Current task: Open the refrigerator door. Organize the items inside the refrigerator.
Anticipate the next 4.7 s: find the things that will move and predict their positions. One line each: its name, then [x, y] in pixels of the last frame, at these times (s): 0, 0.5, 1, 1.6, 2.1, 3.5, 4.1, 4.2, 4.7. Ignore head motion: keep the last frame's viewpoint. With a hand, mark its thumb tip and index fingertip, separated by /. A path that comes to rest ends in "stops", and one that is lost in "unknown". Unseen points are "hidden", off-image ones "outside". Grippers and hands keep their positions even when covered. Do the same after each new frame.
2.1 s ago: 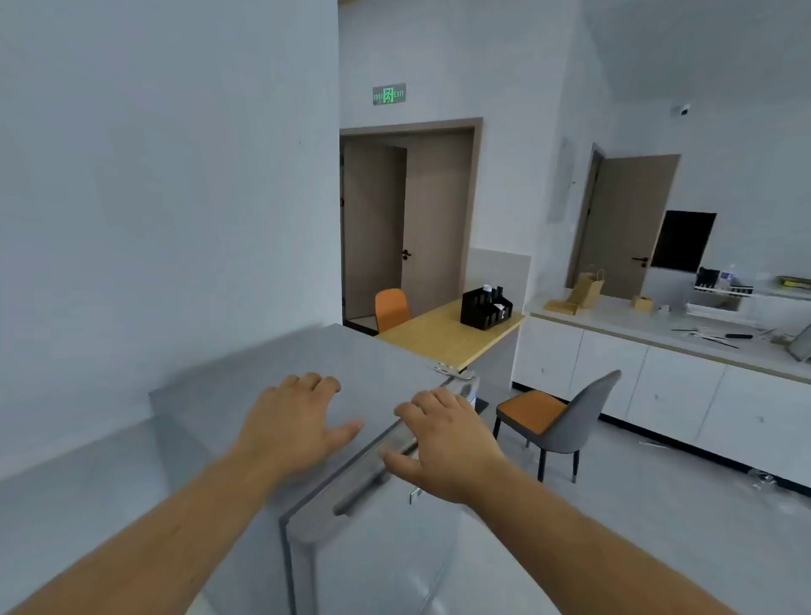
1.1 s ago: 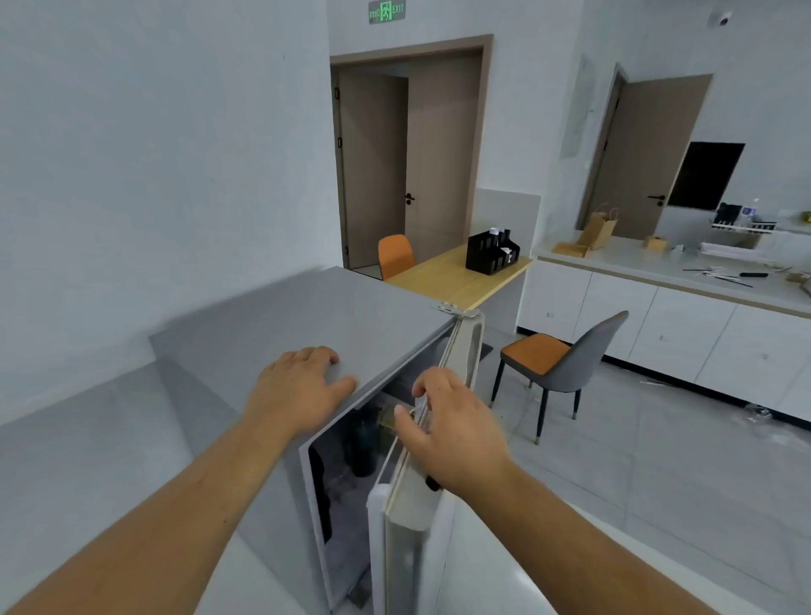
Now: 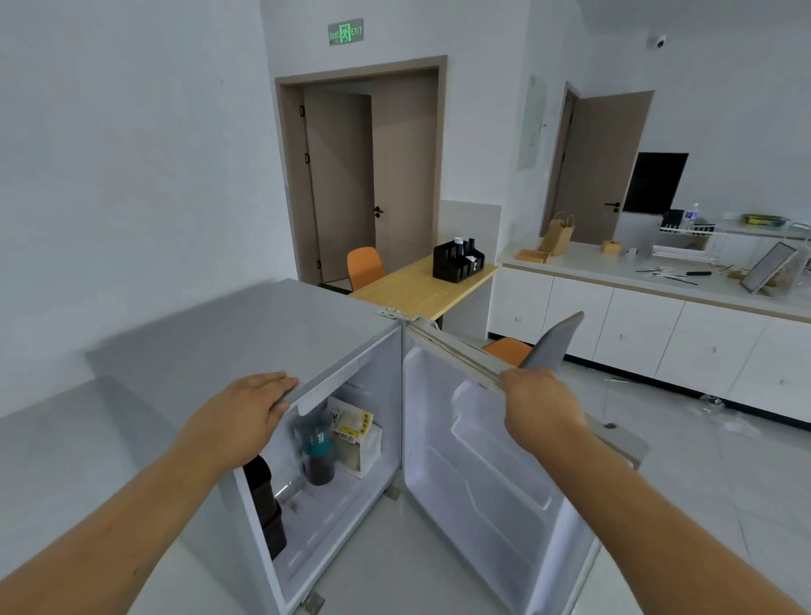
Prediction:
grey mini refrigerator door: [501, 476] [510, 457] [512, 430] stops
white and yellow milk carton: [355, 436] [355, 436] [355, 436] [352, 425] [349, 426] [347, 419] stops
transparent plastic cup: [314, 431] [314, 431] [314, 431] [314, 431] [314, 431] [335, 471] [335, 478] [330, 476] [332, 471]
left hand: [284, 398]/[292, 373] [327, 445]/[318, 407] [373, 509]/[363, 484] [362, 453]/[360, 451] [362, 455]/[354, 450] [311, 484]/[326, 492] [319, 493]/[324, 497] [315, 501]/[323, 501] [312, 472]/[311, 489]
right hand: [529, 403]/[509, 395] [509, 404]/[503, 367] [391, 490]/[388, 468] [356, 428]/[366, 411] [367, 423]/[365, 424] [326, 504]/[338, 453] [338, 491]/[343, 458] [324, 483]/[326, 467] [320, 472]/[314, 478]

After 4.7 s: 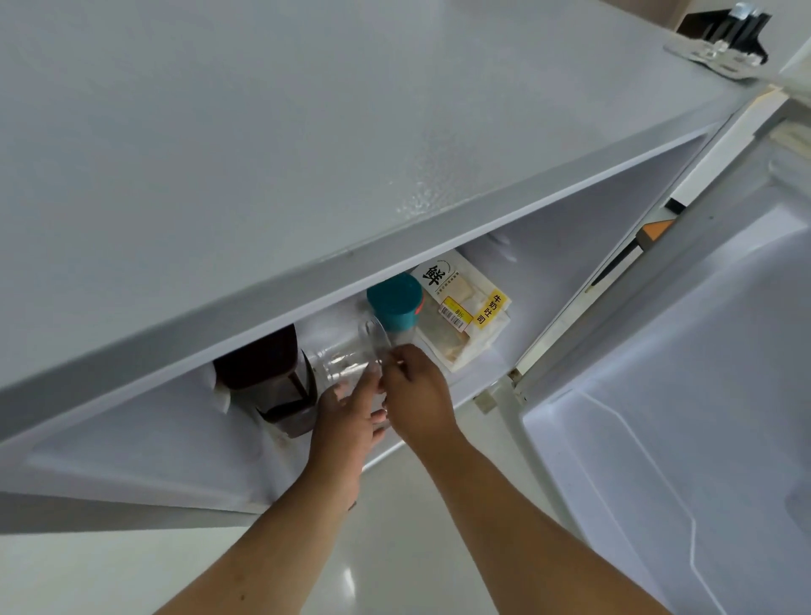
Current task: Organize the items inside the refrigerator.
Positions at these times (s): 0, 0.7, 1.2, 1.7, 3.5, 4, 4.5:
transparent plastic cup: [408, 380] [415, 377] [415, 377] [415, 377] [415, 377] [415, 377] [441, 380]
transparent plastic cup: [350, 356] [406, 366] [398, 379] [384, 402] [384, 402] [384, 402] [408, 394]
dark brown lidded container: [264, 368] [264, 368] [257, 355] [317, 332] [361, 345] stops
dark brown lidded container: [293, 410] [293, 410] [293, 410] [293, 410] [297, 363] [296, 363] [310, 378]
left hand: [376, 364]/[371, 374] [441, 379]/[407, 352] [270, 379]/[318, 400] [329, 334]/[366, 351] unknown
right hand: [389, 361]/[378, 365] [439, 391]/[441, 372] [297, 323]/[309, 333] [343, 297]/[358, 329] [298, 411]/[285, 364] [289, 414]/[285, 370] [378, 378]/[392, 345]

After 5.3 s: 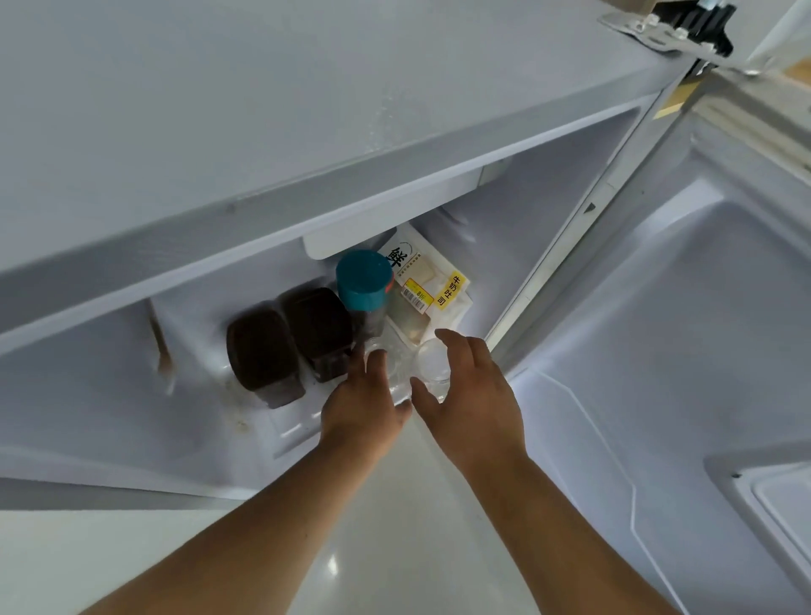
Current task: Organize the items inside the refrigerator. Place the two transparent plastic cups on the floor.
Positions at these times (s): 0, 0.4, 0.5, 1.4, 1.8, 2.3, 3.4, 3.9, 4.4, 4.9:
transparent plastic cup: [435, 363] [460, 370] [464, 370] outside hidden hidden outside outside outside outside
transparent plastic cup: [384, 359] [401, 357] [403, 356] outside outside outside outside outside [30, 552] [53, 543]
left hand: [414, 393]/[380, 350] [411, 382]/[378, 342] [413, 381]/[379, 342] [380, 555]/[342, 490] outside outside/[165, 610] [47, 571]/[60, 490] [46, 574]/[66, 494] [77, 585]/[110, 505] [95, 575]/[132, 484]
right hand: [412, 381]/[439, 333] [428, 389]/[457, 341] [432, 389]/[461, 343] [454, 575]/[499, 497] outside outside [56, 600]/[110, 517] [63, 589]/[117, 511] [102, 584]/[150, 515] [111, 581]/[157, 511]

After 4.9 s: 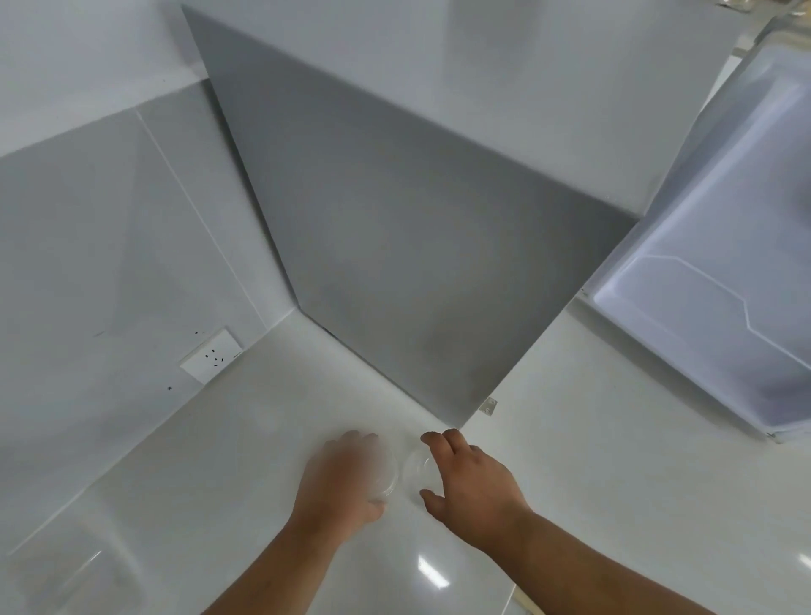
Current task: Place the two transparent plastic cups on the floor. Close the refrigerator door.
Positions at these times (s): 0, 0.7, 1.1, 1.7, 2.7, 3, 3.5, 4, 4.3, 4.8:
grey mini refrigerator door: [722, 247] [722, 247] [722, 247] [722, 247] [736, 300] [718, 309] [653, 305] [552, 298] [547, 306] [546, 292]
left hand: [387, 503]/[372, 437] [528, 460]/[511, 459] outside outside [749, 48]/[699, 36] [752, 42]/[719, 44] [746, 60]/[719, 67] [781, 45]/[739, 62] [780, 47]/[743, 62] outside
right hand: [423, 487]/[425, 435] [576, 451]/[572, 414] outside outside outside outside outside outside/[807, 147] [795, 158]/[759, 127] outside

